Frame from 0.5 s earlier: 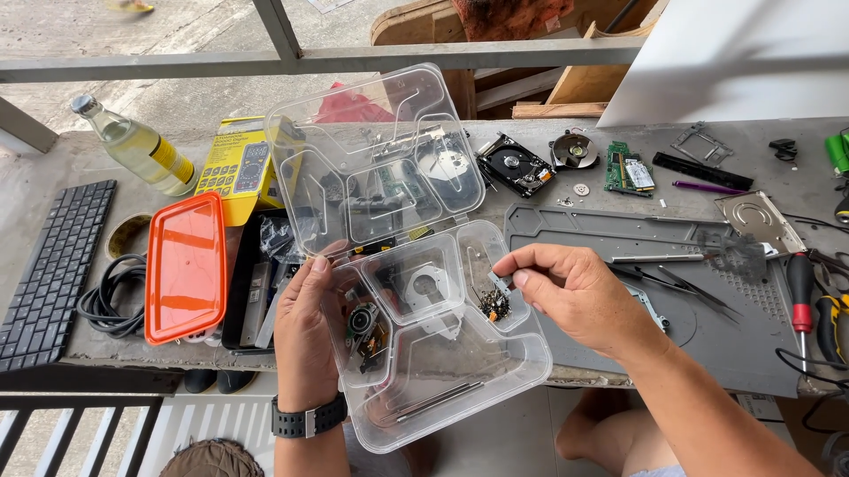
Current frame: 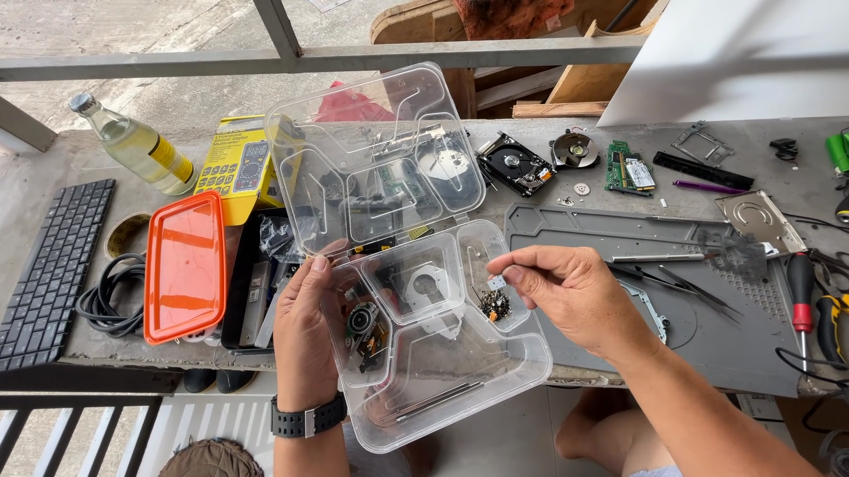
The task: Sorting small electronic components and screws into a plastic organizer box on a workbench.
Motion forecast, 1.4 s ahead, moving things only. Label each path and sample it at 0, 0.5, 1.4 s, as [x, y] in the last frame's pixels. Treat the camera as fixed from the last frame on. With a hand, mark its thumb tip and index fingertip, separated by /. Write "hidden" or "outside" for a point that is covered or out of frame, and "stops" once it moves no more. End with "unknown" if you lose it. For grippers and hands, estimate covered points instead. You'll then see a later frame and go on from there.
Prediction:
small silver metal component: [497, 281] [512, 275] [528, 250]
right hand: [507, 271]/[490, 272] [522, 266]/[509, 274] [544, 249]/[533, 237]

